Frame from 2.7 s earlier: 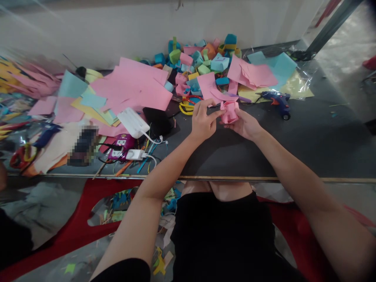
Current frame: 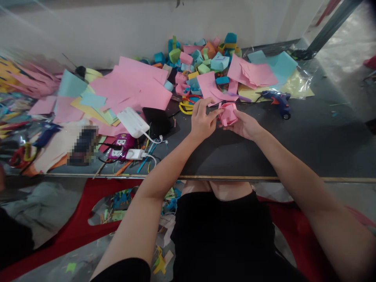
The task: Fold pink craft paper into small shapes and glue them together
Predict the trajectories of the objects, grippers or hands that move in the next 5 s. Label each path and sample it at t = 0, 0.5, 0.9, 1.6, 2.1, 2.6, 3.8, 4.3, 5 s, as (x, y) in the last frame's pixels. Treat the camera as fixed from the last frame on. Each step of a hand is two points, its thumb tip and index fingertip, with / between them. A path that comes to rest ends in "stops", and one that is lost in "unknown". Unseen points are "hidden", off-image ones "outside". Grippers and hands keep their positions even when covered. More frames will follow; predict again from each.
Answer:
left hand: (216, 113)/(221, 109) (218, 113)/(222, 109) (219, 116)/(225, 111) (218, 118)/(225, 113) (218, 116)/(222, 113) (216, 112)/(219, 104) (226, 125)/(227, 108) (224, 127)/(228, 116) (222, 114)/(220, 106)
right hand: (230, 107)/(222, 111) (230, 106)/(222, 112) (231, 106)/(223, 111) (232, 106)/(224, 111) (233, 105)/(223, 111) (230, 117)/(223, 108) (226, 128)/(224, 102) (235, 117)/(227, 114) (227, 122)/(226, 104)

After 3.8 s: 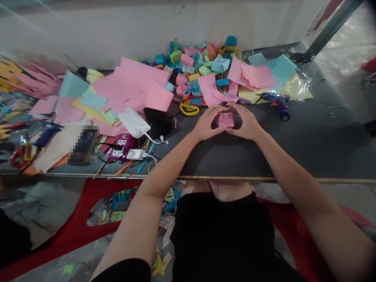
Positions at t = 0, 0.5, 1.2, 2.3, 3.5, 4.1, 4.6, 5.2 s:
small folded pink paper model: (226, 120) (226, 118) (221, 115) (225, 115) (209, 33) (205, 44) stops
square pink paper sheet: hidden hidden hidden hidden (250, 76) (244, 74) (246, 73) (222, 99)
left hand: (226, 126)/(227, 109) (224, 128)/(228, 117) (222, 115)/(221, 108) (226, 121)/(226, 107) (225, 122)/(222, 130) (227, 125)/(221, 132) (227, 125)/(220, 133) (211, 103)/(214, 102)
right hand: (226, 129)/(224, 103) (235, 118)/(227, 115) (227, 123)/(226, 105) (227, 119)/(226, 110) (227, 14)/(226, 50) (247, 77)/(253, 78) (248, 79)/(255, 78) (234, 97)/(237, 94)

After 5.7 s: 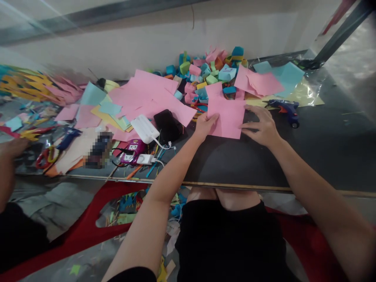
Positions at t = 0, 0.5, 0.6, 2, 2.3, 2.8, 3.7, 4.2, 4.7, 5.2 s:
square pink paper sheet: (226, 118) (227, 119) (230, 121) (230, 128) stops
left hand: (218, 113)/(215, 116) (223, 117)/(215, 126) (226, 121)/(219, 128) (230, 124)/(226, 130) stops
right hand: (240, 127)/(237, 124) (233, 123)/(233, 124) (234, 116)/(233, 117) (233, 120)/(233, 122) (232, 120)/(233, 122) (233, 120)/(233, 123) (232, 122)/(231, 125) stops

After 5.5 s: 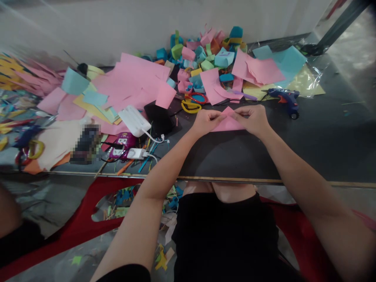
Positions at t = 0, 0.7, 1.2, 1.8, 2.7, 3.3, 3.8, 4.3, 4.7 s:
square pink paper sheet: (228, 121) (234, 109) (232, 108) (231, 109) (232, 113) (233, 116) (230, 112) (230, 108) (231, 107)
left hand: (228, 115)/(223, 121) (222, 104)/(219, 101) (227, 108)/(222, 112) (226, 105)/(216, 115) (227, 107)/(219, 113) (229, 111)/(222, 114) (223, 104)/(220, 109) (227, 109)/(223, 116) (232, 112)/(223, 122)
right hand: (228, 113)/(229, 116) (243, 98)/(240, 101) (241, 98)/(238, 100) (242, 98)/(237, 101) (223, 120)/(224, 117) (227, 110)/(230, 111) unknown

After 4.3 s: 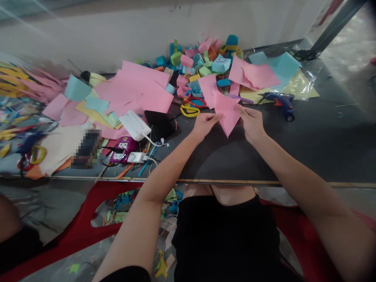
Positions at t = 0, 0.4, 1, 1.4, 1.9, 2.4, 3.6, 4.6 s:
square pink paper sheet: (227, 112) (228, 111) (232, 106) (235, 105) (236, 104) (236, 103) (232, 108) (220, 106)
left hand: (224, 112)/(221, 120) (229, 115)/(221, 125) (234, 125)/(228, 128) (234, 129)/(229, 129) (232, 131)/(229, 126) (230, 132)/(227, 124) (232, 123)/(227, 126) (214, 102)/(209, 114)
right hand: (235, 104)/(234, 115) (238, 102)/(233, 111) (244, 98)/(236, 106) (246, 96)/(239, 104) (248, 95)/(239, 103) (249, 96)/(243, 107) (243, 98)/(237, 112) (215, 133)/(221, 135)

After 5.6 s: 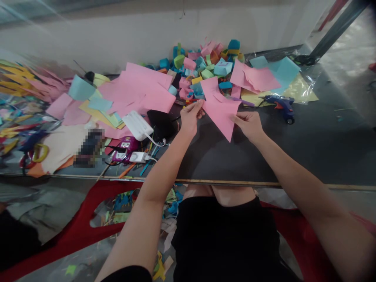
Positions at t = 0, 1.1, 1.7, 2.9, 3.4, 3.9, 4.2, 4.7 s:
square pink paper sheet: (224, 114) (224, 113) (225, 114) (235, 103) (228, 111) (231, 110) (231, 109) (235, 106)
left hand: (203, 97)/(203, 102) (219, 108)/(212, 114) (226, 114)/(220, 117) (238, 128)/(233, 127) (225, 111)/(221, 120) (229, 115)/(224, 122) (233, 120)/(228, 126) (238, 125)/(229, 132)
right hand: (226, 114)/(227, 119) (232, 110)/(232, 116) (236, 108)/(234, 112) (251, 99)/(243, 104) (240, 105)/(235, 108) (243, 103)/(237, 108) (245, 103)/(238, 106) (247, 101)/(242, 106)

